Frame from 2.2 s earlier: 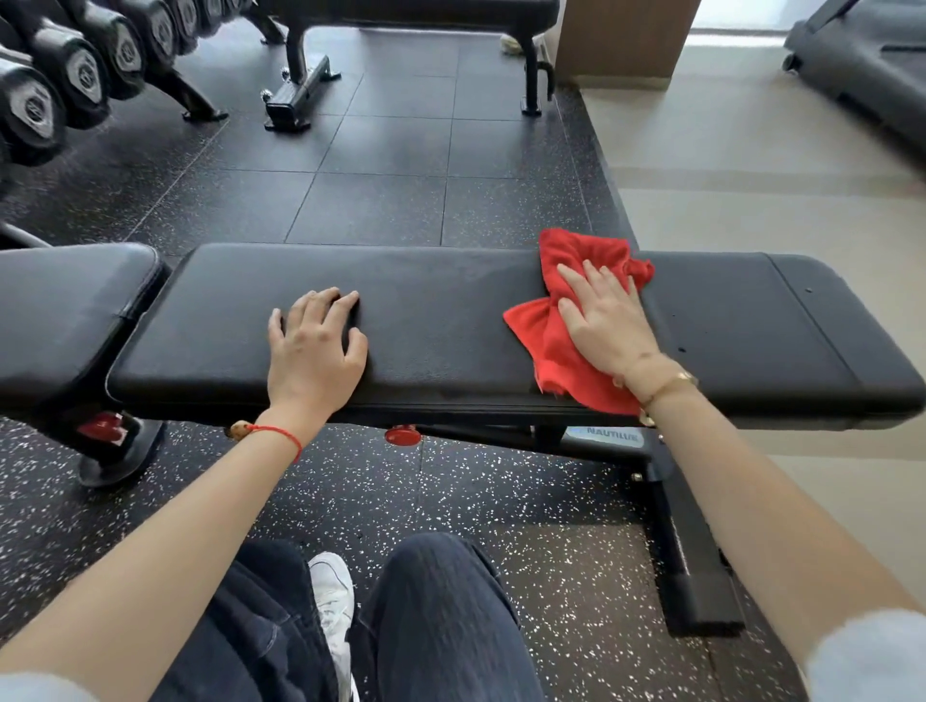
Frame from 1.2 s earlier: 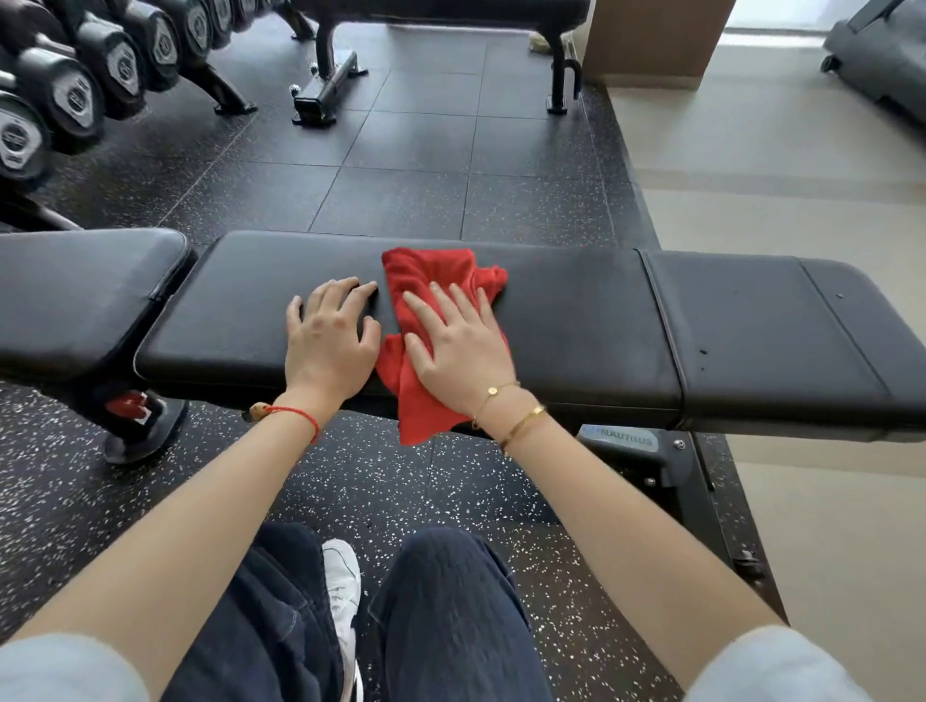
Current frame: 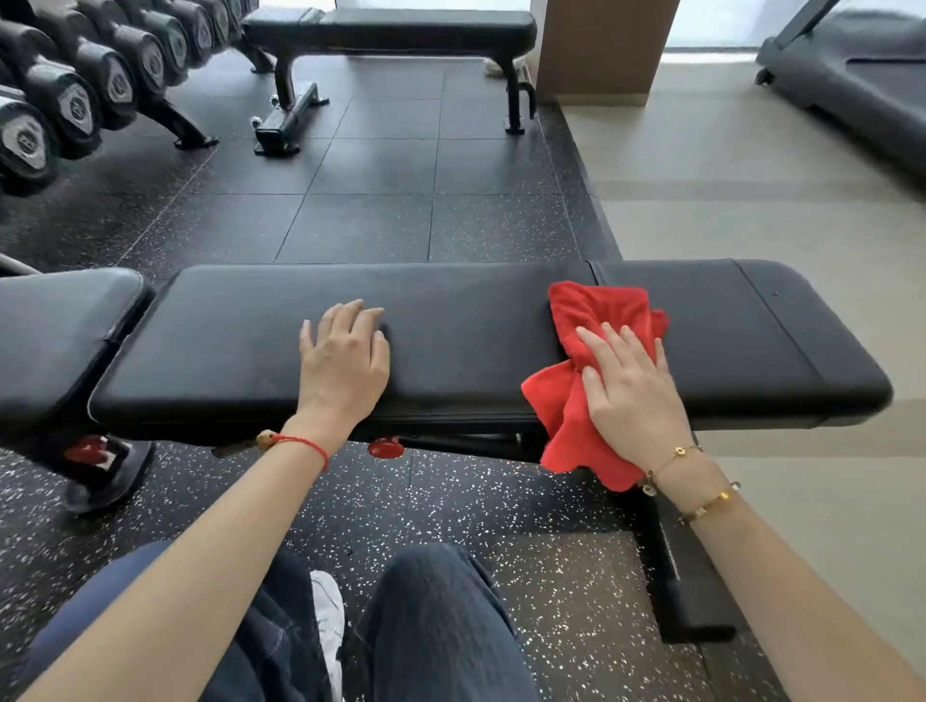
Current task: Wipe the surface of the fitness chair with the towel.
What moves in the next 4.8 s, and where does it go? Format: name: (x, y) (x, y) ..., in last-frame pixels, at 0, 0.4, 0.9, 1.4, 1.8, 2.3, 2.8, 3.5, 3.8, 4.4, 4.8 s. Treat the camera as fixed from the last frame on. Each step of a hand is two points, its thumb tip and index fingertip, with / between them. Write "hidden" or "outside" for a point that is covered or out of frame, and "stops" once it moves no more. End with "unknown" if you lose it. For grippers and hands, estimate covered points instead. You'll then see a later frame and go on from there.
red towel: (593, 376) (627, 318) (622, 312) (612, 363) (614, 349) (629, 313) (692, 322) (668, 305) (646, 348) (715, 314) (787, 326)
left hand: (374, 332)/(375, 311) (534, 344)/(528, 306) (534, 347)/(527, 311) (535, 349)/(525, 313) (545, 340)/(536, 308) (560, 334)/(547, 311) (564, 332)/(550, 310) (574, 337)/(565, 312) (569, 337)/(562, 310) (572, 339)/(564, 310) (581, 344)/(579, 316)
right hand: (591, 369)/(584, 327) (607, 299)/(617, 269) (600, 292)/(612, 264) (597, 348)/(605, 308) (601, 333)/(607, 296) (613, 292)/(611, 260) (680, 305)/(672, 271) (660, 278)/(646, 252) (633, 357)/(620, 313) (702, 299)/(692, 266) (784, 307)/(775, 274)

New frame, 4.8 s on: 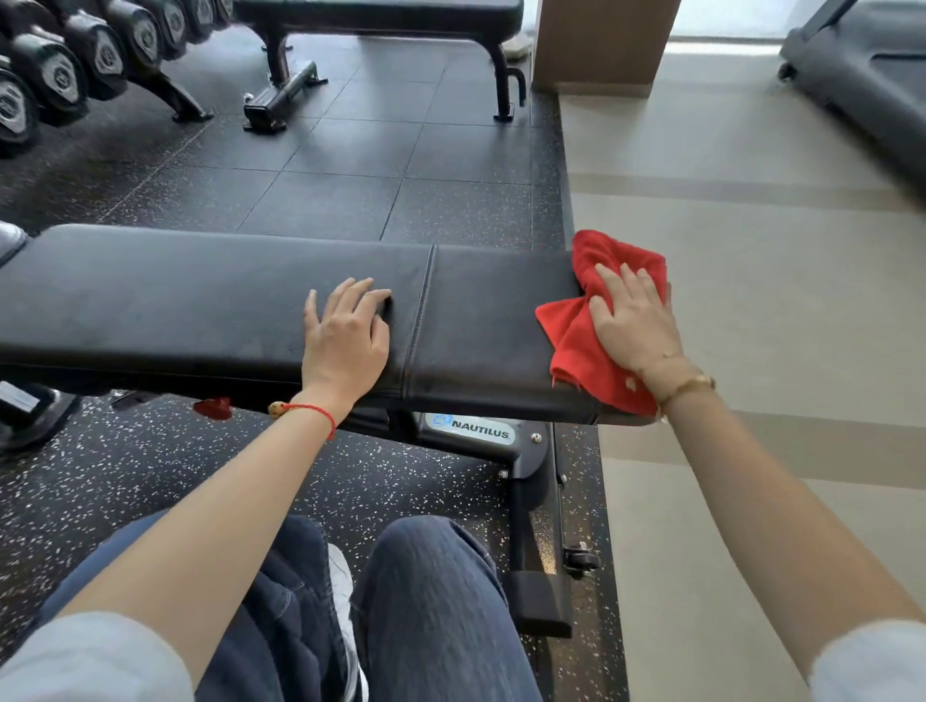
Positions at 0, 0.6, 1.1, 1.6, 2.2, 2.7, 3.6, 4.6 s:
red towel: (606, 318) (606, 330) (547, 349) (489, 310) (448, 291) (562, 299) (614, 340) (559, 315)
right hand: (597, 298)/(602, 264) (594, 305)/(595, 271) (538, 348)/(529, 305) (469, 297)/(462, 263) (421, 277)/(415, 248) (547, 278)/(544, 249) (598, 329)/(595, 292) (524, 300)/(532, 252)

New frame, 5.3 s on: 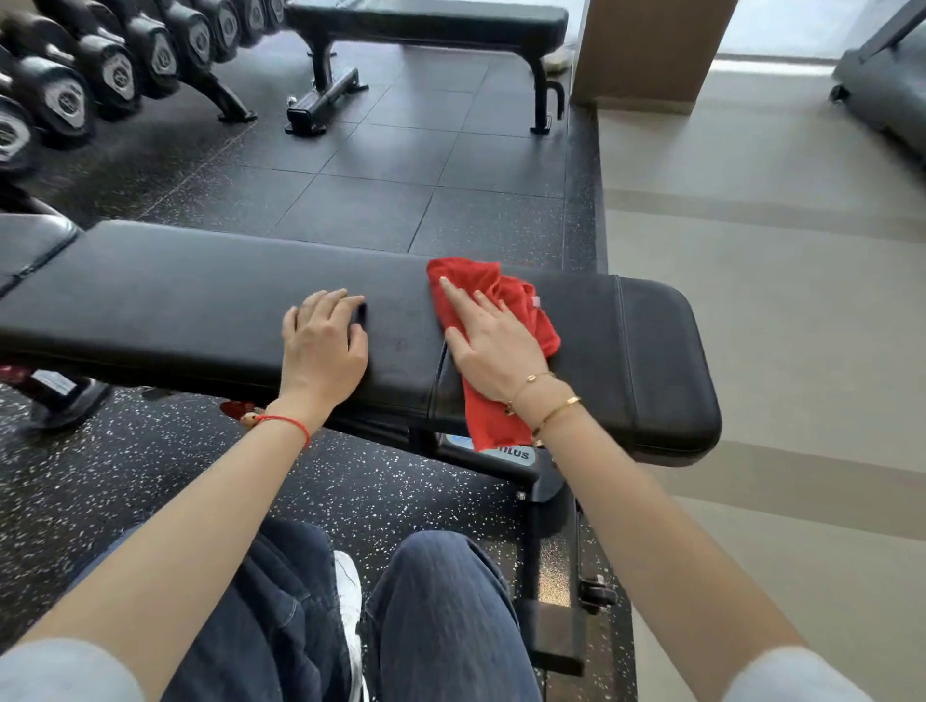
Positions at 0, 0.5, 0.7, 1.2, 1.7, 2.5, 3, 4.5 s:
red towel: (489, 342) (483, 336) (423, 359) (516, 331) (591, 369) (653, 342) (587, 378) (614, 369)
left hand: (353, 327)/(357, 301) (351, 327)/(358, 303) (350, 326)/(356, 304) (353, 327)/(357, 302) (417, 335)/(421, 302) (423, 346)/(427, 313) stops
right hand: (452, 329)/(448, 277) (454, 322)/(455, 275) (387, 360)/(381, 307) (508, 313)/(506, 272) (595, 365)/(587, 326) (647, 320)/(648, 296) (581, 368)/(577, 330) (601, 343)/(594, 323)

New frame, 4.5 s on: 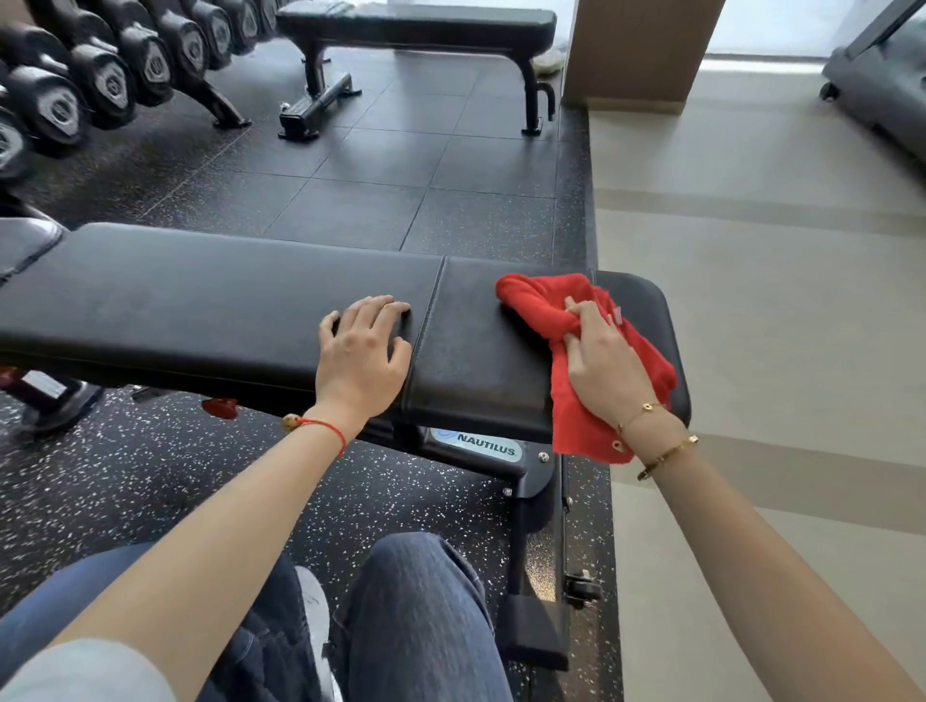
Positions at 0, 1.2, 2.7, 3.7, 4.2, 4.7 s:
red towel: (586, 359) (426, 358) (464, 351) (449, 347) (441, 347) (421, 342)
left hand: (398, 338)/(403, 310) (295, 318)/(296, 290) (294, 317)/(296, 287) (328, 323)/(336, 298) (326, 322)/(335, 300) (310, 320)/(329, 295)
right hand: (572, 333)/(566, 314) (378, 343)/(373, 299) (436, 333)/(442, 295) (440, 320)/(479, 283) (433, 324)/(446, 303) (408, 310)/(435, 304)

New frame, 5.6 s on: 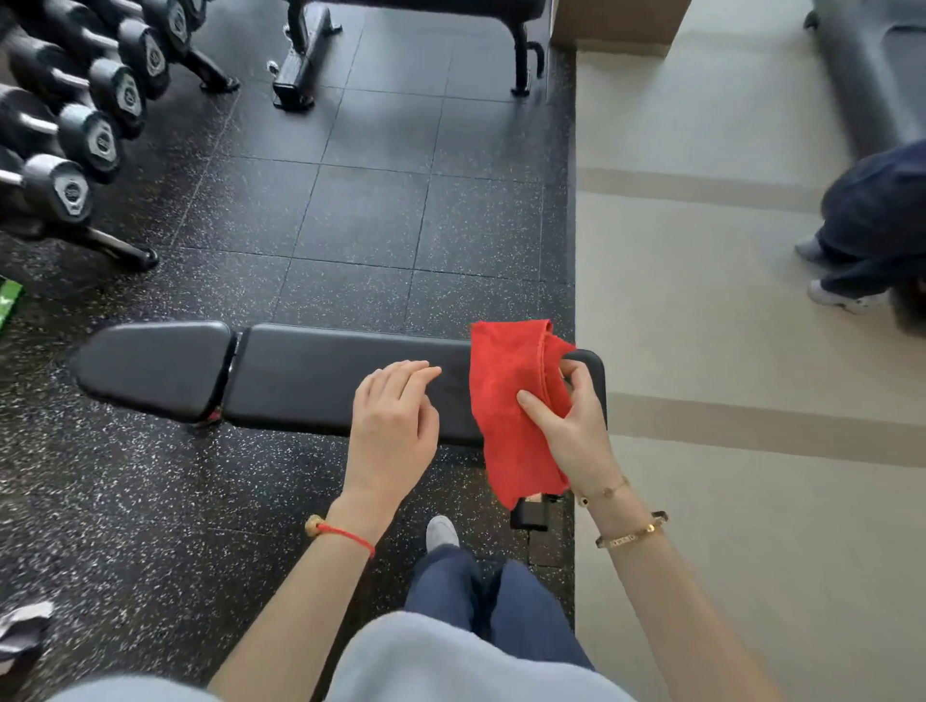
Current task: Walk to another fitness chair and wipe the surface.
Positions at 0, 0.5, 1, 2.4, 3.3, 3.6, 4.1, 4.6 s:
red towel: (518, 405) (662, 380) (797, 274) outside outside outside outside outside
left hand: (417, 404)/(431, 374) (507, 383)/(518, 352) (675, 334)/(664, 307) outside outside outside outside outside
right hand: (520, 394)/(540, 373) (666, 364)/(683, 343) (801, 260)/(795, 242) outside outside outside outside outside

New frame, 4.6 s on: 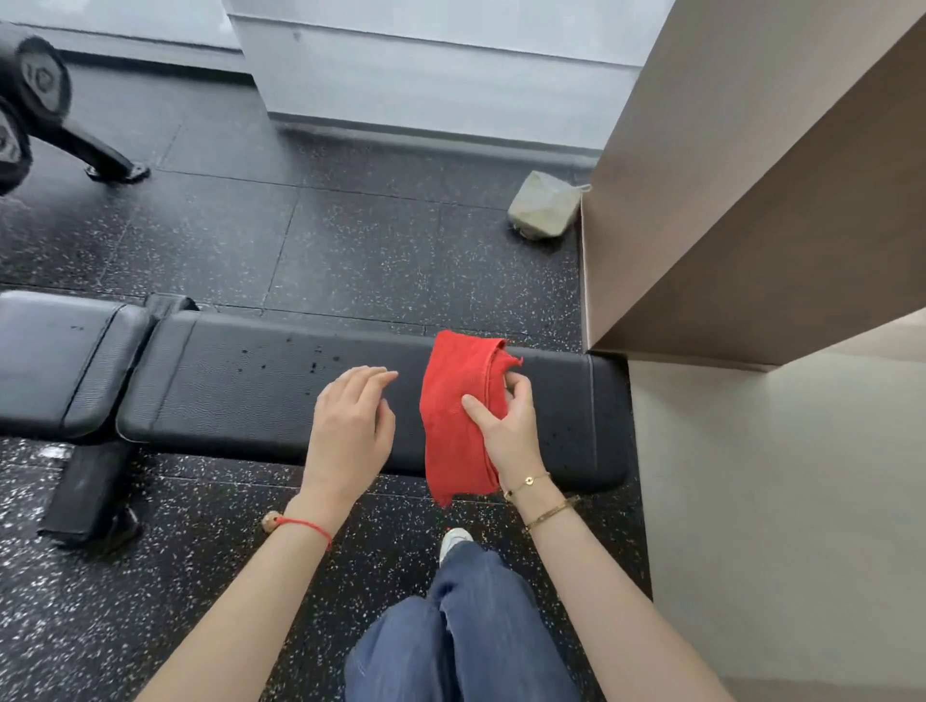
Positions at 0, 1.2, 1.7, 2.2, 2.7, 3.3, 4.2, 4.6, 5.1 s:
red towel: (464, 412) (490, 437) (492, 435) (497, 442) (487, 456) (492, 441) (592, 433) (552, 430) (593, 416)
left hand: (378, 408)/(389, 378) (396, 426)/(396, 403) (394, 425)/(394, 401) (394, 426)/(394, 401) (394, 427)/(396, 403) (407, 424)/(407, 401) (454, 421)/(454, 395) stops
right hand: (465, 400)/(490, 380) (466, 424)/(471, 388) (464, 422)/(472, 387) (469, 427)/(474, 393) (455, 442)/(456, 407) (459, 426)/(459, 392) (576, 408)/(591, 380) (523, 405)/(529, 373) (578, 390)/(593, 364)

